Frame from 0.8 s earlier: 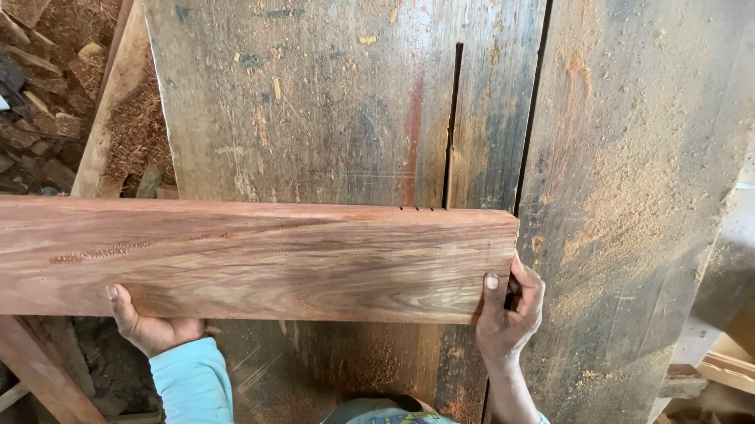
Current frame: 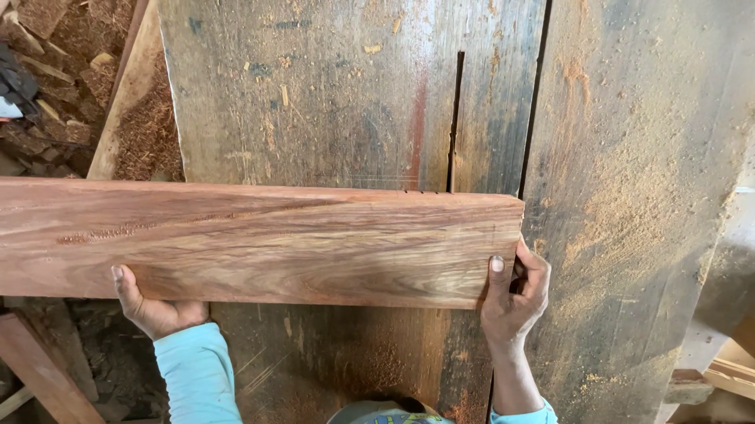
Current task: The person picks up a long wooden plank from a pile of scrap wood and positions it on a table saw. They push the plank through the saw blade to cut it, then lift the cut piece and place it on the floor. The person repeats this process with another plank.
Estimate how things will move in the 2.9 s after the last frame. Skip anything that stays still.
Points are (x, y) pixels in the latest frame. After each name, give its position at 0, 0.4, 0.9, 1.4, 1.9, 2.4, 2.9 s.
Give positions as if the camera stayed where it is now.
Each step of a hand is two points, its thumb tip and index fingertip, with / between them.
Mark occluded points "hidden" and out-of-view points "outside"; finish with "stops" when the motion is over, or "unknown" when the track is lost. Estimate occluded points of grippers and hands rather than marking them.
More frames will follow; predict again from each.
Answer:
long reddish wooden plank: (262, 244) (262, 237) (261, 228) (258, 214) (254, 199) (248, 173) (236, 106)
left hand: (118, 272)/(126, 245) (116, 265)/(123, 239) (117, 256)/(117, 234) (112, 242)/(121, 217) (108, 227)/(118, 202) (100, 201)/(110, 178) (88, 138)/(94, 117)
right hand: (499, 263)/(515, 252) (500, 254)/(515, 244) (502, 242)/(517, 229) (506, 225)/(521, 212) (507, 206)/(523, 194) (512, 174)/(525, 166) (518, 96)/(530, 91)

